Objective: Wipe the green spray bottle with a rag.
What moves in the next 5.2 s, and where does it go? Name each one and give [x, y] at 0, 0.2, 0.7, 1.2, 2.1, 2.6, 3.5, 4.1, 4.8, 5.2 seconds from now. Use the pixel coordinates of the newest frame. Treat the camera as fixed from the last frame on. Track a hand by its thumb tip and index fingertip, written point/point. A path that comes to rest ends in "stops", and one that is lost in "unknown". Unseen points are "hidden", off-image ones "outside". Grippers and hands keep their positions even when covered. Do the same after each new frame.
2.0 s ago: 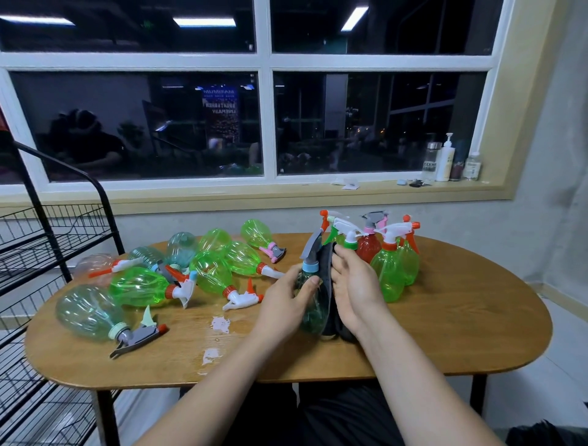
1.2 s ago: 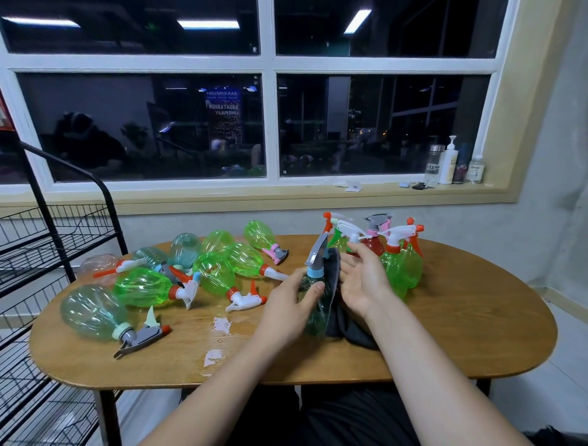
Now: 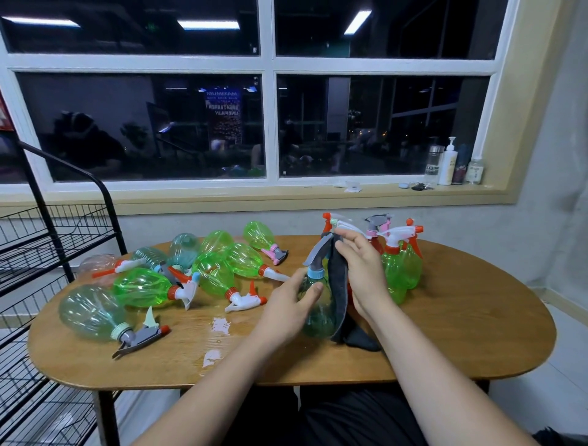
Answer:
dark gray rag: [340, 296] [337, 299] [337, 299] [343, 300] [337, 291] [326, 247] [346, 282] [355, 290] [337, 277] [348, 291]
left hand: [320, 281]/[323, 272] [319, 281]/[322, 273] [320, 281]/[323, 272] [320, 281]/[323, 271] [319, 282]/[323, 273] [316, 286]/[317, 277] [340, 295]/[318, 270] [341, 312]/[316, 275] [334, 305]/[317, 277] [337, 306]/[314, 277]
right hand: [340, 245]/[335, 234] [338, 254]/[333, 238] [332, 253]/[334, 242] [339, 255]/[332, 246] [335, 238]/[319, 229] [314, 274]/[296, 259] [354, 243]/[344, 232] [367, 261]/[363, 237] [337, 287]/[352, 249] [351, 270]/[372, 241]

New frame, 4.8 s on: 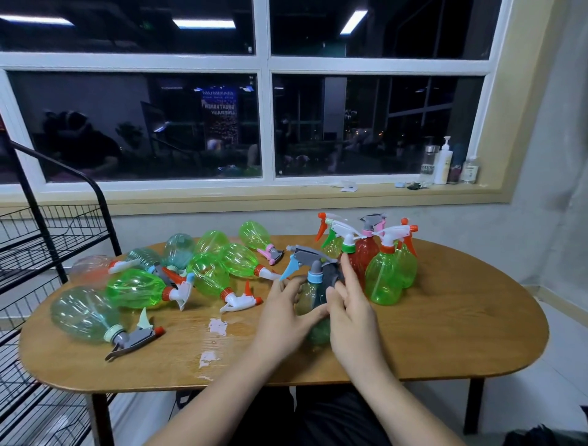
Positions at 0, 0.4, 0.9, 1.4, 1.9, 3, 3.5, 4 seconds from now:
dark gray rag: [332, 277] [343, 291] [335, 288] [317, 256] [313, 256] [320, 268] [339, 336] [329, 305]
left hand: [329, 305]/[313, 277] [332, 306]/[309, 277] [335, 307]/[311, 277] [330, 306]/[317, 283] [322, 307]/[315, 275] [319, 316]/[317, 275] [333, 313]/[312, 277] [328, 312]/[303, 282]
right hand: [332, 286]/[347, 249] [346, 269]/[367, 240] [342, 282]/[351, 249] [324, 266]/[317, 232] [311, 292]/[302, 258] [317, 307]/[308, 274] [334, 298]/[327, 286] [333, 270]/[317, 275]

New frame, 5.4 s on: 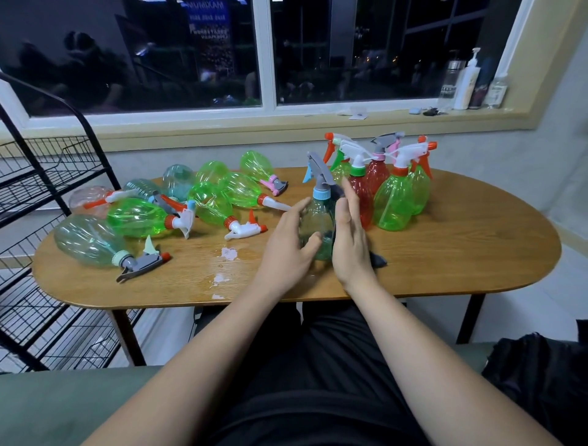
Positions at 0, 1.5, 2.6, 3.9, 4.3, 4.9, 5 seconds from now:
dark gray rag: [337, 216] [369, 258] [374, 259] stops
right hand: [343, 198]/[344, 179] [317, 210]/[327, 186] [322, 202]/[356, 172] [311, 214]/[333, 179] [325, 201]/[328, 187] [327, 202]/[327, 192] [331, 202]/[328, 193]

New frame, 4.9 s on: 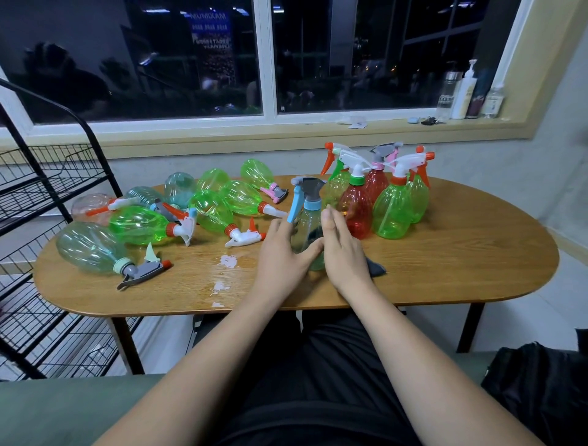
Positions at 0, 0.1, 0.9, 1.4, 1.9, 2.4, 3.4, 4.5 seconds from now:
teal-green spray bottle with gray and blue sprayer: [310, 228] [309, 228] [298, 204] [299, 202] [299, 203] [322, 192] [330, 194] [330, 194]
dark gray rag: [374, 268] [374, 267] [327, 256] [329, 253] [330, 248] [330, 252] stops
left hand: [323, 241]/[304, 213] [325, 241]/[302, 213] [317, 218]/[287, 196] [318, 212]/[285, 189] [317, 213]/[295, 210] [336, 206]/[308, 188] [291, 216]/[284, 199] [269, 246]/[262, 241]
right hand: [327, 211]/[326, 201] [331, 211]/[328, 202] [333, 209]/[328, 205] [338, 207]/[332, 203] [346, 220]/[337, 212] [342, 227]/[332, 231] stops

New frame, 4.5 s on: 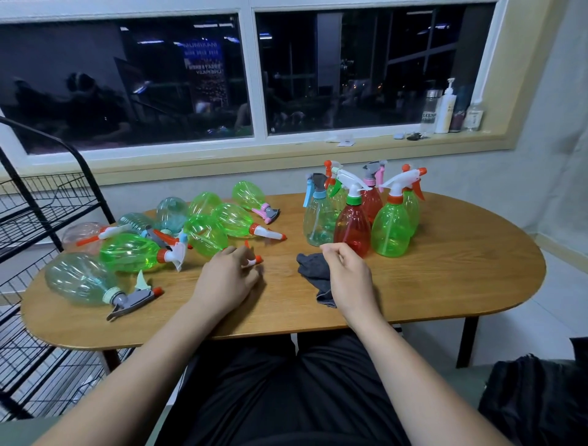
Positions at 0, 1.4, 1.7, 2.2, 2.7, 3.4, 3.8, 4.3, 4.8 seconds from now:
dark gray rag: [316, 273] [324, 271] [320, 274] [322, 275] [323, 267] [347, 266] [354, 268] stops
green spray bottle with white and orange sprayer: [210, 240] [259, 263] [257, 266] [259, 265] [260, 264] [260, 264] [259, 264] [257, 262] [256, 254]
left hand: [260, 269]/[253, 264] [250, 243]/[241, 230] [269, 250]/[242, 234] [267, 250]/[246, 228] [267, 250]/[246, 229] [267, 250]/[244, 228] [264, 249]/[241, 229] [261, 249]/[238, 231] [254, 241]/[223, 229]
right hand: [329, 246]/[319, 251] [288, 275]/[284, 254] [267, 288]/[272, 256] [276, 303]/[285, 264] [272, 280]/[287, 250] [312, 270]/[321, 259] [318, 262]/[320, 255] [303, 268]/[312, 259] [304, 281]/[305, 277]

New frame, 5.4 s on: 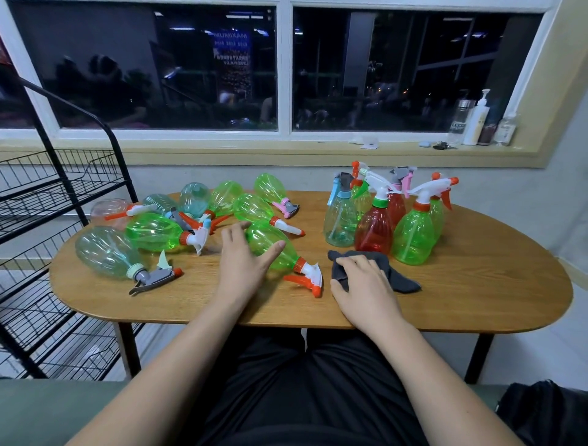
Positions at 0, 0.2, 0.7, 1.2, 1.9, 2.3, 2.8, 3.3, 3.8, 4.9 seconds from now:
dark gray rag: [380, 268] [381, 266] [362, 274] [346, 273] [358, 268] [370, 269] [378, 268] [379, 267] [375, 265] [341, 246]
green spray bottle with white and orange sprayer: [280, 252] [281, 252] [281, 253] [278, 249] [283, 251] [285, 253] [285, 253] [290, 258] [280, 240] [312, 254]
left hand: [282, 242]/[247, 223] [282, 243]/[248, 223] [288, 244]/[252, 225] [292, 247]/[265, 215] [293, 248]/[266, 217] [292, 248]/[264, 218] [290, 246]/[272, 216] [286, 277]/[302, 245] [297, 249]/[295, 225] [315, 245]/[308, 231]
right hand: [335, 278]/[337, 262] [340, 273]/[341, 273] [314, 250]/[311, 252] [289, 298]/[292, 259] [295, 269]/[310, 247] [314, 276]/[328, 255] [321, 273]/[326, 260] [321, 275]/[328, 261] [327, 280]/[329, 272] [339, 212]/[330, 216]

